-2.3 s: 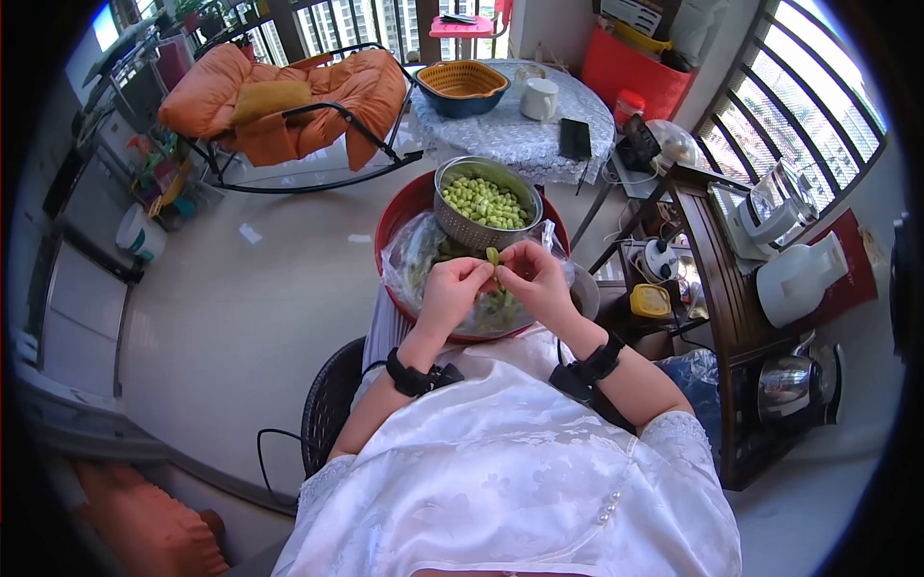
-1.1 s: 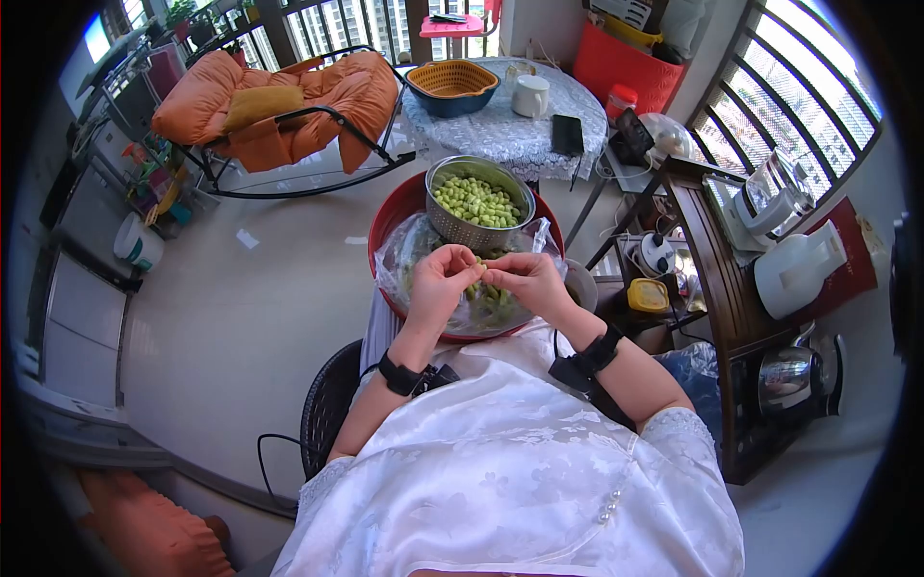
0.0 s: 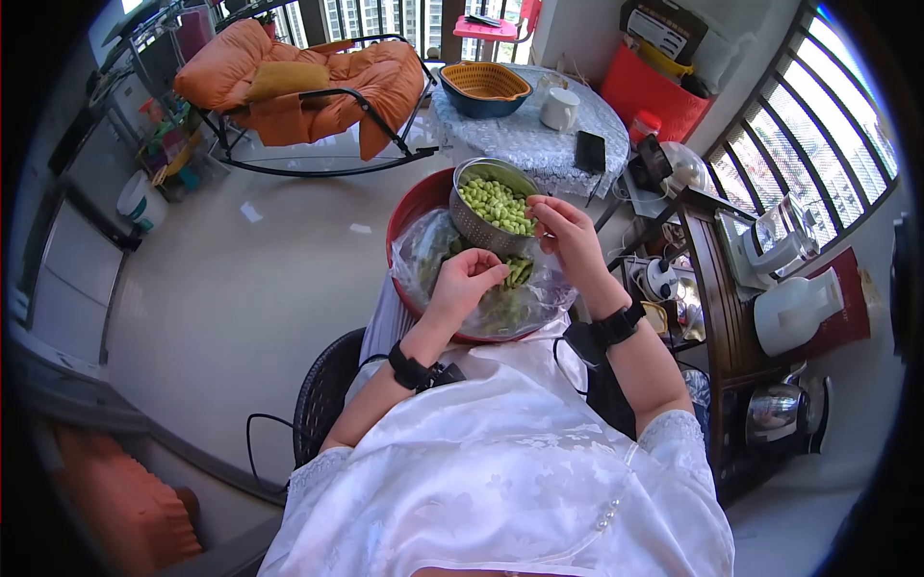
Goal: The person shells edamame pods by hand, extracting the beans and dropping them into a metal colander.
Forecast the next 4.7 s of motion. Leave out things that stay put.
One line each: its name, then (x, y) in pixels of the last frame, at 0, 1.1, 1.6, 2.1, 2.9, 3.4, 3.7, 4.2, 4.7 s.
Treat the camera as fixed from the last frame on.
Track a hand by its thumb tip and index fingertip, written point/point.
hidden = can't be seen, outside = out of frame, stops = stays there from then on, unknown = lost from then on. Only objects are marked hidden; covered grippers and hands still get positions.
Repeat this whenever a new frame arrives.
left hand: (504, 270)/(501, 266) (475, 292)/(465, 281) (470, 292)/(452, 257) (457, 297)/(430, 253) (488, 311)/(498, 275) (472, 311)/(471, 297) (493, 286)/(494, 276) (507, 289)/(509, 279) (512, 292)/(506, 286)
right hand: (540, 205)/(530, 201) (602, 269)/(603, 264) (597, 262)/(599, 254) (592, 253)/(591, 248) (580, 253)/(577, 245) (517, 300)/(512, 293) (516, 291)/(514, 285) (523, 279)/(516, 276) (522, 284)/(518, 285)

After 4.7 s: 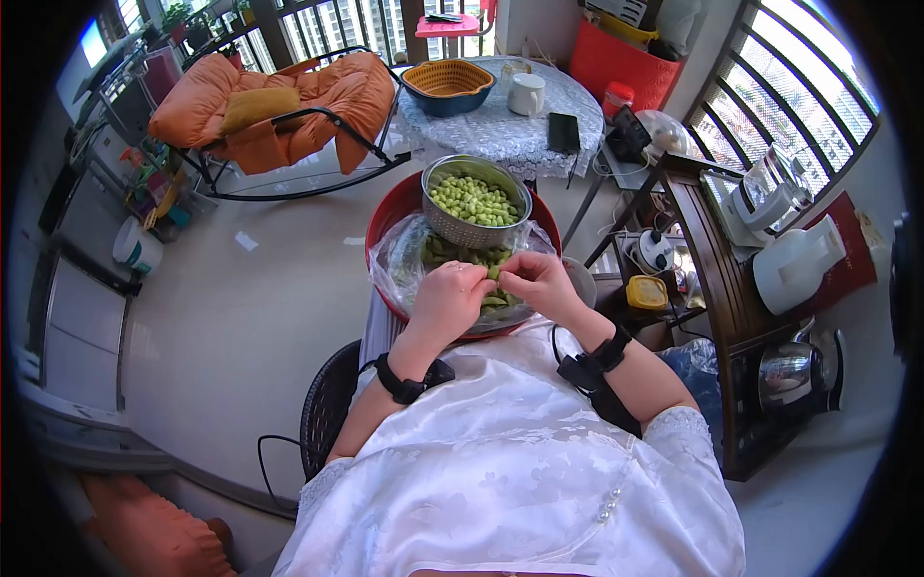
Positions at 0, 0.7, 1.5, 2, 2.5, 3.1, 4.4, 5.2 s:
left hand: (491, 286)/(484, 281) (491, 284)/(485, 279) (480, 266)/(481, 281) (485, 269)/(486, 288) (482, 271)/(478, 283) (483, 277)/(477, 278) (474, 307)/(472, 290) (497, 284)/(501, 271)
right hand: (501, 277)/(498, 278) (500, 276)/(505, 278) (498, 276)/(500, 278) (498, 272)/(498, 264) (496, 270)/(491, 268) (497, 200)/(501, 168) (587, 237)/(596, 229) (519, 257)/(521, 278)

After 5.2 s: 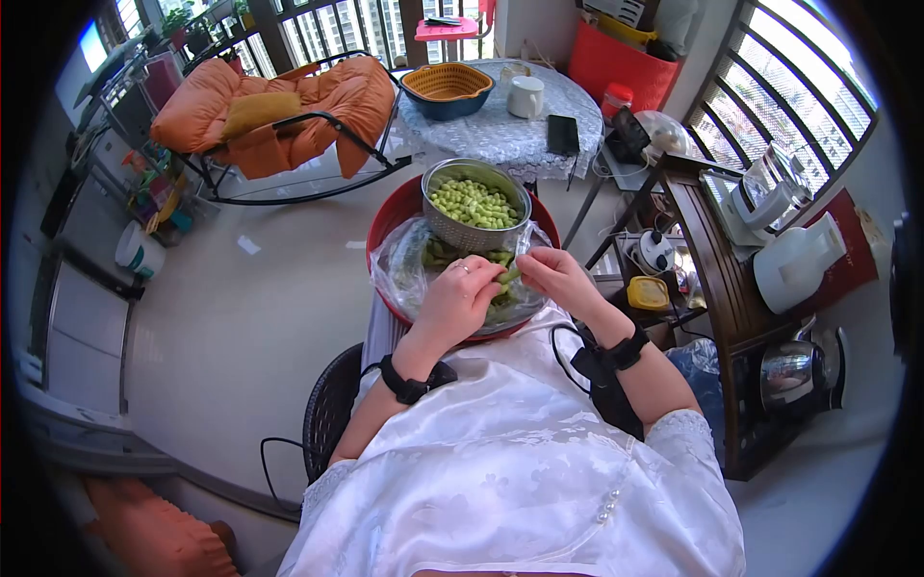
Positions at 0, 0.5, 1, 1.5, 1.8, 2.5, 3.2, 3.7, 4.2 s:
green edamame pod: (508, 274) (503, 269) (496, 267) (501, 260) (501, 260) (498, 266) (493, 270) (491, 271) (493, 261)
left hand: (496, 286)/(501, 273) (490, 276)/(495, 263) (485, 265)/(496, 269) (492, 268)/(502, 267) (493, 272)/(493, 261) (488, 280)/(488, 273) (482, 267)/(483, 278) (479, 269)/(486, 291) (485, 269)/(487, 276)
right hand: (519, 259)/(521, 280) (519, 260)/(516, 283) (508, 266)/(500, 288) (509, 263)/(505, 271) (507, 266)/(504, 268) (501, 272)/(502, 272) (498, 276)/(500, 275) (495, 281)/(498, 279) (496, 264)/(496, 271)

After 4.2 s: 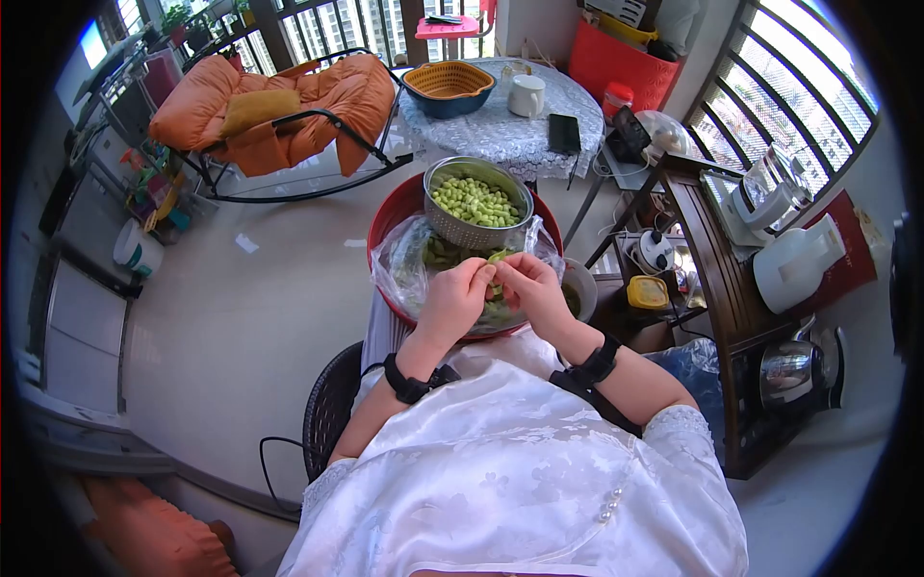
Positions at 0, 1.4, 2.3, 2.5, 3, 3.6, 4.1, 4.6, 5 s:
green edamame pod: (495, 260) (487, 281) (482, 260) (484, 261) (482, 260) (480, 265) (484, 269) (485, 269) (504, 280)
left hand: (488, 268)/(489, 275) (485, 268)/(484, 283) (486, 277)/(489, 279) (487, 279)/(484, 283) (486, 275)/(477, 281) (485, 277)/(480, 279) (486, 282)/(480, 285) (486, 284)/(481, 281) (502, 291)/(499, 281)
right hand: (499, 263)/(499, 269) (502, 278)/(504, 265) (500, 283)/(494, 265) (500, 284)/(493, 267) (499, 278)/(489, 264) (498, 276)/(485, 266) (506, 209)/(498, 199) (489, 221)/(483, 198) (515, 277)/(510, 265)

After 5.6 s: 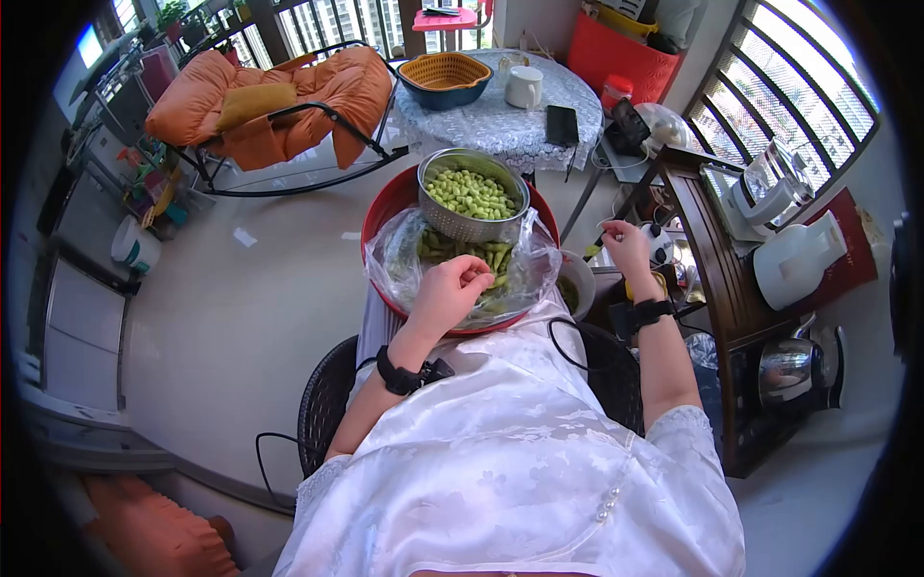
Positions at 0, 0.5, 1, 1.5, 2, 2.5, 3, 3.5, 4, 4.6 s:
left hand: (489, 279)/(484, 273) (468, 263)/(468, 260) (466, 262)/(466, 255) (479, 266)/(476, 258) (484, 279)/(477, 271) (486, 281)/(481, 275) (488, 280)/(483, 276) (490, 278)/(483, 277) (482, 266)/(481, 274) (477, 264)/(479, 271)
right hand: (606, 235)/(607, 225) (507, 254)/(521, 257) (490, 251)/(484, 250) (491, 257)/(485, 256) (497, 271)/(497, 270) (497, 274)/(498, 274) (497, 274)/(501, 274) (496, 270)/(500, 272) (497, 269)/(500, 269) (486, 266)/(486, 262)

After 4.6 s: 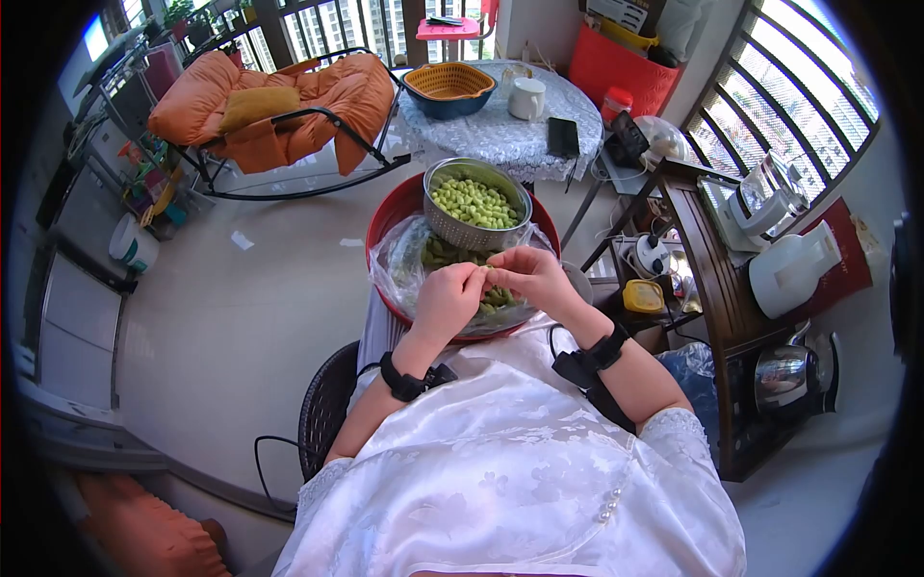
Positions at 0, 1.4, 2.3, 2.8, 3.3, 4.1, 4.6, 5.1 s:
green edamame pod: (485, 268) (480, 265) (491, 264) (502, 262) (504, 263) (498, 269) stops
right hand: (491, 273)/(490, 270) (492, 271)/(493, 263) (493, 262)/(496, 275) (512, 252)/(514, 264) (507, 269)/(508, 278) (495, 280)/(507, 281) (494, 285)/(507, 284) (494, 278)/(500, 276)

